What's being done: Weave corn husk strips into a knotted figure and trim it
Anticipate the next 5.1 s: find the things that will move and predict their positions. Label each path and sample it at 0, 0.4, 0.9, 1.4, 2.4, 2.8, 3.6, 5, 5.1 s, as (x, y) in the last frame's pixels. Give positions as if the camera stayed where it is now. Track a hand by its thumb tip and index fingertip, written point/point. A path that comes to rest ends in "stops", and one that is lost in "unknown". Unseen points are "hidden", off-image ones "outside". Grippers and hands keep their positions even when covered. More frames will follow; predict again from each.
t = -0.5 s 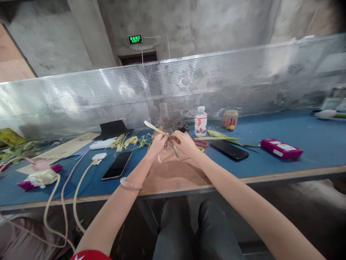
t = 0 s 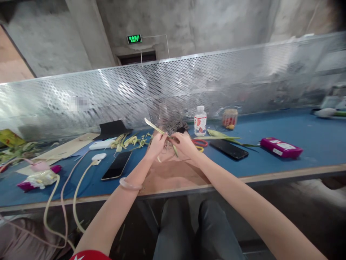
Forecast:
left hand: (168, 133)/(168, 138) (167, 137)/(171, 132) (166, 136)/(171, 135) (166, 138)/(172, 141) (170, 137)/(169, 138) (172, 137)/(174, 140) (169, 135)/(167, 133) stops
right hand: (170, 140)/(170, 140) (174, 137)/(171, 135) (176, 136)/(171, 133) (176, 136)/(169, 134) (176, 135)/(170, 133) (175, 137)/(168, 134) (172, 140)/(167, 132) (169, 149)/(163, 150) (169, 144)/(164, 145)

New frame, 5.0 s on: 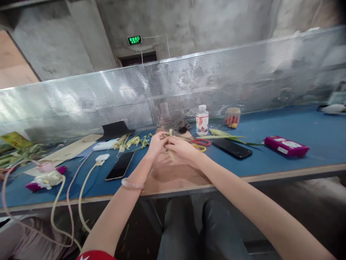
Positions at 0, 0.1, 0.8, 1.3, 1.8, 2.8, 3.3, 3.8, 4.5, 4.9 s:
right hand: (171, 149)/(165, 150) (171, 144)/(166, 145) (175, 135)/(175, 137) (175, 134)/(175, 136) (174, 134)/(175, 135) (177, 134)/(176, 135) (176, 134)/(174, 131) (177, 134)/(176, 129) (177, 135)/(176, 137) (175, 136)/(175, 139)

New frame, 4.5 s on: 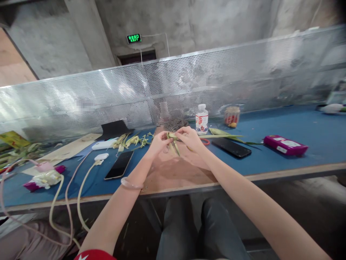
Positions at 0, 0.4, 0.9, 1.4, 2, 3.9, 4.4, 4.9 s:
left hand: (175, 140)/(173, 135) (175, 141)/(174, 134) (177, 141)/(176, 136) (174, 136)/(176, 135) (169, 132)/(170, 138) (160, 130)/(160, 130) (171, 132)/(170, 135) (169, 131)/(168, 133)
right hand: (176, 134)/(176, 136) (174, 135)/(174, 138) (175, 134)/(175, 134) (177, 132)/(173, 127) (181, 127)/(175, 130) (182, 127)/(183, 121) (182, 127)/(180, 120) (171, 140)/(170, 128)

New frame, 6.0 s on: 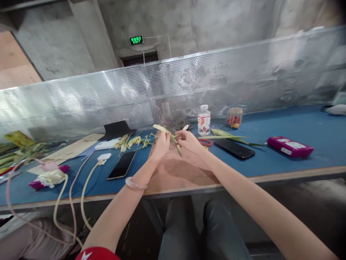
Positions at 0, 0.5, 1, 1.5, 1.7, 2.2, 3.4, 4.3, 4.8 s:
left hand: (169, 133)/(170, 133) (168, 133)/(169, 131) (175, 134)/(176, 138) (179, 139)/(179, 141) (179, 141)/(178, 144) (175, 136)/(180, 138) (169, 132)/(167, 141) (171, 135)/(172, 139) (174, 135)/(174, 139)
right hand: (180, 142)/(174, 136) (179, 141)/(177, 125) (180, 139)/(177, 124) (178, 135)/(175, 128) (178, 135)/(175, 127) (180, 131)/(180, 125) (179, 142)/(175, 127) (179, 138)/(172, 133) (180, 138)/(172, 134)

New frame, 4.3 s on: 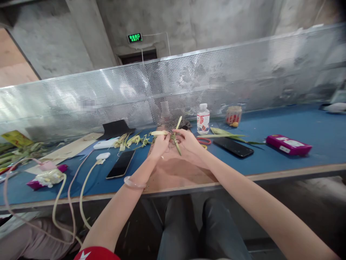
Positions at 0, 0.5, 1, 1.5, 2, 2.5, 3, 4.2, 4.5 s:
right hand: (179, 137)/(172, 131) (179, 137)/(172, 133) (179, 135)/(173, 134) (178, 135)/(175, 135) (179, 137)/(178, 139) (180, 137)/(179, 135) stops

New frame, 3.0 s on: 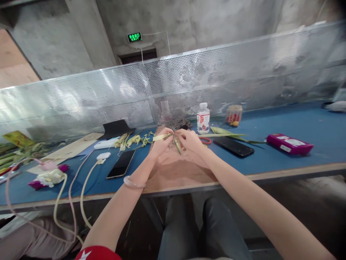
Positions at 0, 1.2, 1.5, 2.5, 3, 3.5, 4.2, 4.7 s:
right hand: (178, 136)/(175, 136) (179, 133)/(177, 136) (179, 133)/(176, 134) (178, 133)/(175, 128) (173, 139)/(174, 139) (174, 137)/(176, 139) (179, 133)/(175, 134) (178, 135)/(174, 136)

